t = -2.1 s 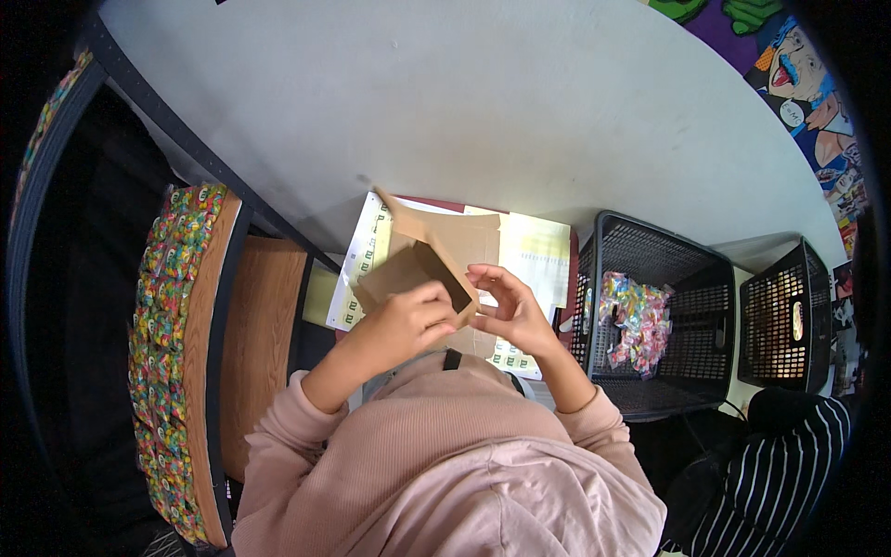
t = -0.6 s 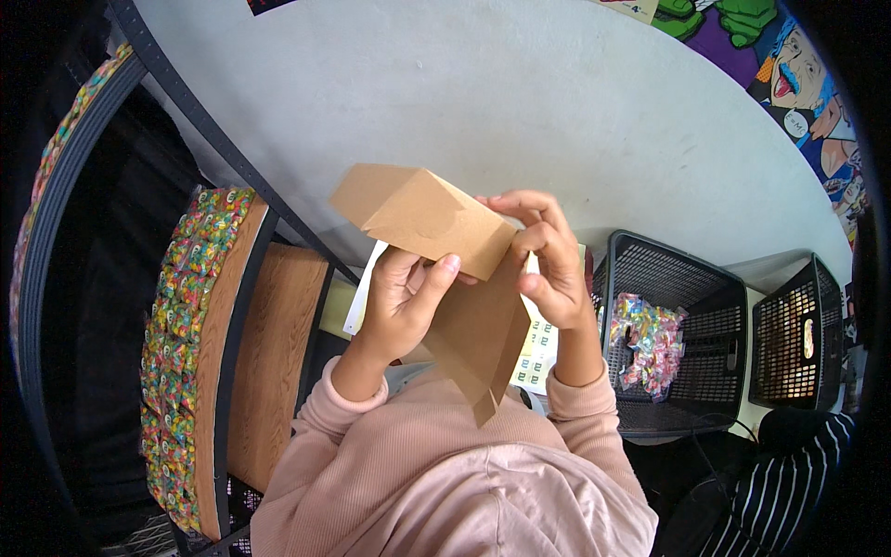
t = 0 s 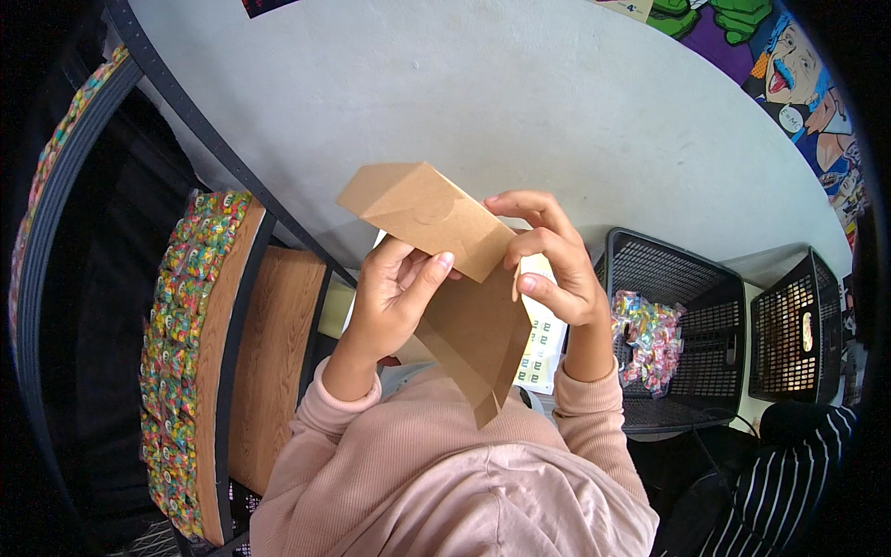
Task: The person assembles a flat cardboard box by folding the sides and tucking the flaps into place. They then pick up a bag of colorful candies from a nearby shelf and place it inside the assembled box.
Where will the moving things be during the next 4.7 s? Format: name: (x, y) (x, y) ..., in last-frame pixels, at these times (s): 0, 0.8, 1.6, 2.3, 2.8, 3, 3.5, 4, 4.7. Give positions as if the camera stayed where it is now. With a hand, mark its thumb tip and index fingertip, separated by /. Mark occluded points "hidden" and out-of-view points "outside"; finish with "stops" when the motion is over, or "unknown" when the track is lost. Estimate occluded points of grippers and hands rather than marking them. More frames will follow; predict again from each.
brown cardboard box: (462, 272) (458, 270) (464, 274) (441, 277) (328, 365) (287, 409) (262, 484) (249, 496) (313, 500)
left hand: (448, 260)/(453, 233) (457, 267)/(458, 238) (459, 267)/(460, 240) (442, 273)/(437, 245) (319, 361)/(301, 331) (279, 405)/(261, 380) (259, 474)/(237, 450) (257, 488)/(237, 467) (317, 494)/(301, 473)
right hand: (517, 281)/(510, 263) (480, 247)/(500, 234) (480, 252)/(500, 235) (475, 252)/(469, 244) (339, 318)/(314, 291) (281, 366)/(257, 340) (247, 460)/(224, 442) (248, 474)/(222, 458) (281, 461)/(262, 439)

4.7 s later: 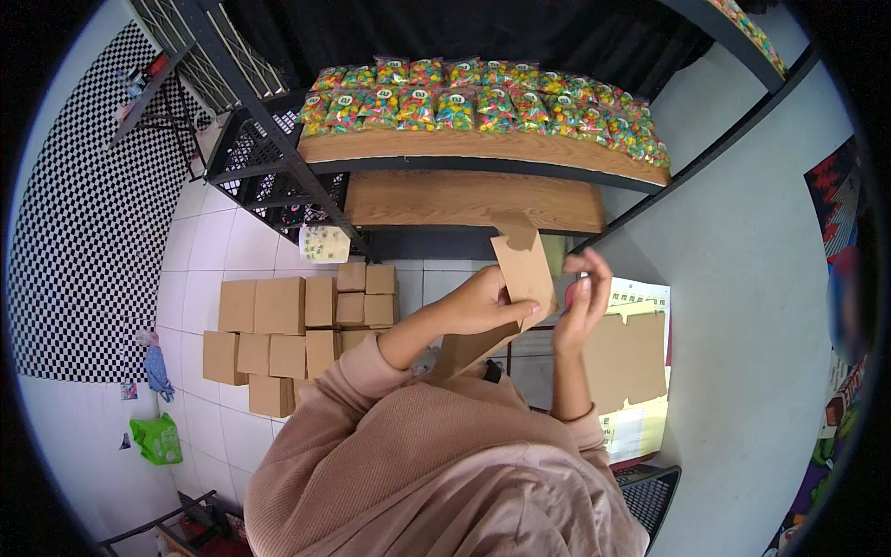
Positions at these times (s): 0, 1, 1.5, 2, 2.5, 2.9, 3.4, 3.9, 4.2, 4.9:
brown cardboard box: (512, 304) (466, 339) (437, 332) (433, 335) (441, 344) (460, 329) (471, 336) (473, 348) (485, 337) (492, 321)
left hand: (534, 311)/(543, 289) (482, 341)/(489, 328) (465, 332)/(467, 328) (459, 329)/(461, 324) (457, 332)/(457, 332) (466, 322)/(475, 299) (477, 331)/(486, 312) (488, 344)/(492, 340) (498, 325)/(502, 324) (504, 308)/(508, 307)
right hand: (577, 277)/(581, 251) (483, 327)/(509, 299) (468, 333)/(479, 329) (461, 328)/(469, 330) (473, 327)/(478, 327) (492, 308)/(498, 301) (492, 338)/(497, 313) (509, 356)/(499, 333) (526, 347)/(515, 324) (540, 331)/(527, 311)

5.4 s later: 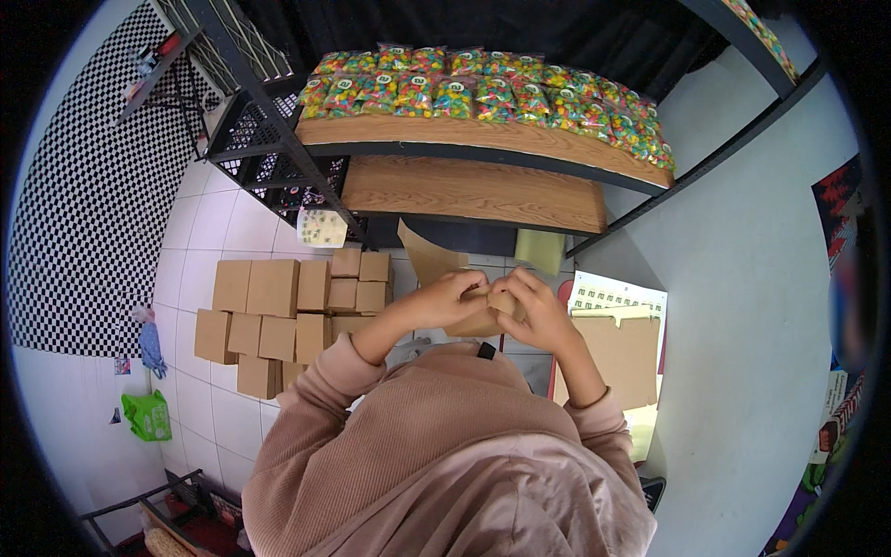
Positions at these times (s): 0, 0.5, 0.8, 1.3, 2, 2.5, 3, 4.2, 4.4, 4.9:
brown cardboard box: (468, 304) (468, 306) (463, 299) (459, 288) (450, 299) (443, 317) (431, 307) (412, 313) (424, 309) (431, 309)
left hand: (486, 305)/(482, 292) (478, 309)/(471, 292) (474, 310)/(471, 285) (472, 297)/(476, 277) (466, 301)/(463, 283) (456, 314)/(458, 298) (448, 344)/(451, 304) (432, 354)/(427, 321) (434, 340)/(429, 307) (414, 318)/(415, 311)
right hand: (500, 316)/(500, 294) (496, 324)/(495, 300) (490, 316)/(489, 295) (485, 315)/(488, 299) (469, 314)/(474, 282) (463, 328)/(465, 291) (448, 318)/(458, 286) (431, 333)/(438, 298) (434, 318)/(443, 291) (421, 316)/(420, 307)

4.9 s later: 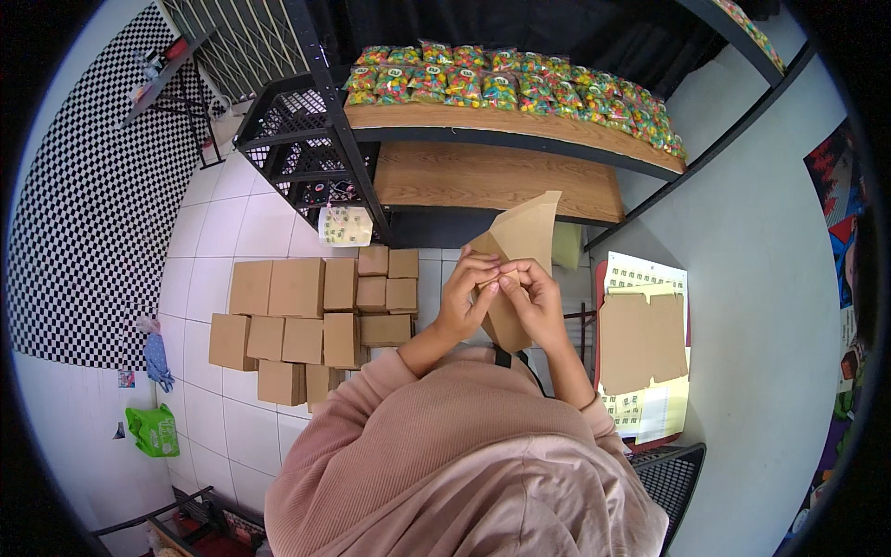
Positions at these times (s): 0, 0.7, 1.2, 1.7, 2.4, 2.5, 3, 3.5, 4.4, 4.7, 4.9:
brown cardboard box: (512, 272) (505, 267) (511, 251) (565, 232) (604, 220) (616, 229) (598, 268) (594, 300) (606, 303) (612, 285) (610, 282)
left hand: (494, 282)/(497, 275) (474, 280)/(477, 277) (471, 267)/(468, 264) (544, 284)/(532, 231) (558, 275)/(557, 243) (543, 277)/(553, 238) (555, 214)/(565, 217) (561, 240)/(573, 252) (583, 223)/(587, 231) (570, 218)/(579, 221) (563, 222)/(565, 220)
right hand: (504, 279)/(502, 271) (487, 279)/(485, 268) (480, 263)/(478, 259) (515, 249)/(516, 242) (631, 284)/(630, 269) (637, 287)/(638, 275) (650, 309)/(633, 303) (661, 314)/(643, 298) (664, 296)/(661, 287) (672, 290)/(671, 278) (673, 287)/(671, 277)

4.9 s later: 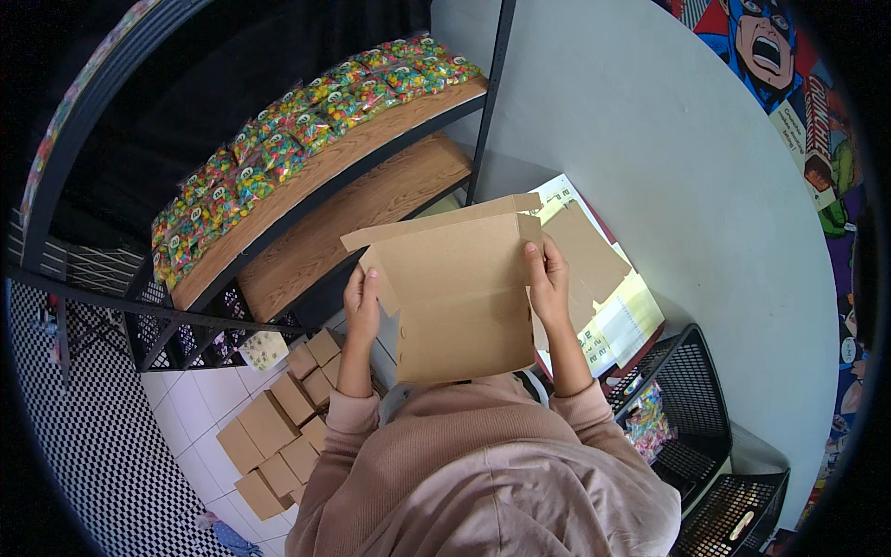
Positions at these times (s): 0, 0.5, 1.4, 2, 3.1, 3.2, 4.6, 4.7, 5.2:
brown cardboard box: (454, 292) (449, 264) (431, 305) (379, 274) (404, 262) (407, 284) (374, 284) (373, 284) (378, 294)
left hand: (371, 271)/(377, 260) (433, 290)/(413, 251) (417, 303)/(419, 288) (402, 302)/(395, 286) (423, 293)/(413, 288) (432, 299)/(422, 287) (404, 291)/(381, 267) (404, 290)/(380, 267) (387, 299)/(373, 276)
right hand: (527, 248)/(521, 233) (482, 252)/(482, 222) (445, 247)/(434, 228) (439, 281)/(426, 264) (413, 295)/(404, 256) (419, 295)/(410, 259) (433, 293)/(418, 275) (425, 293)/(411, 277) (416, 286)/(406, 269)

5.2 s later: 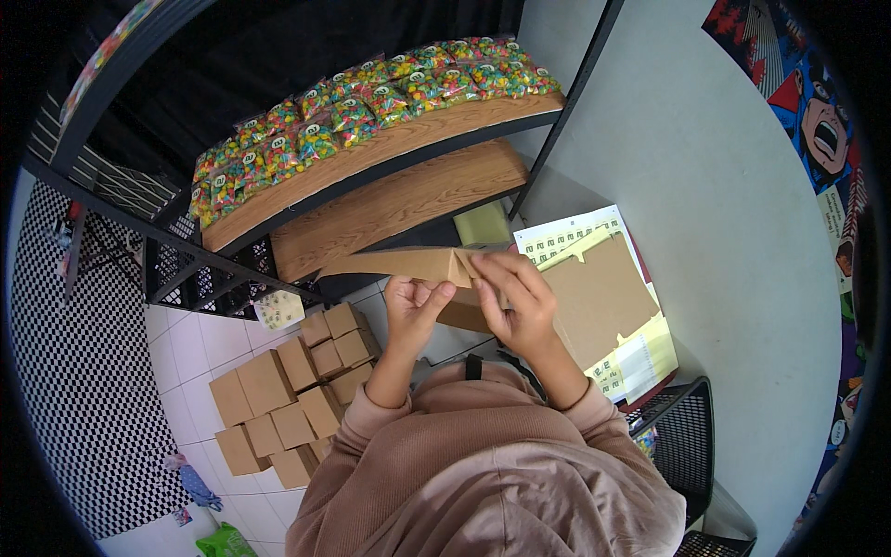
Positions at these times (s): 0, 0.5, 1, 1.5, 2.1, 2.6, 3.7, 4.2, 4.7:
left hand: (445, 286)/(435, 259) (448, 276)/(429, 259) (446, 271)/(426, 262) (449, 270)/(427, 253) (451, 276)/(434, 262) (445, 277)/(431, 260) (446, 267)/(447, 262) stops
right hand: (480, 278)/(477, 260) (474, 267)/(474, 257) (474, 260)/(476, 253) (465, 269)/(464, 258) stops

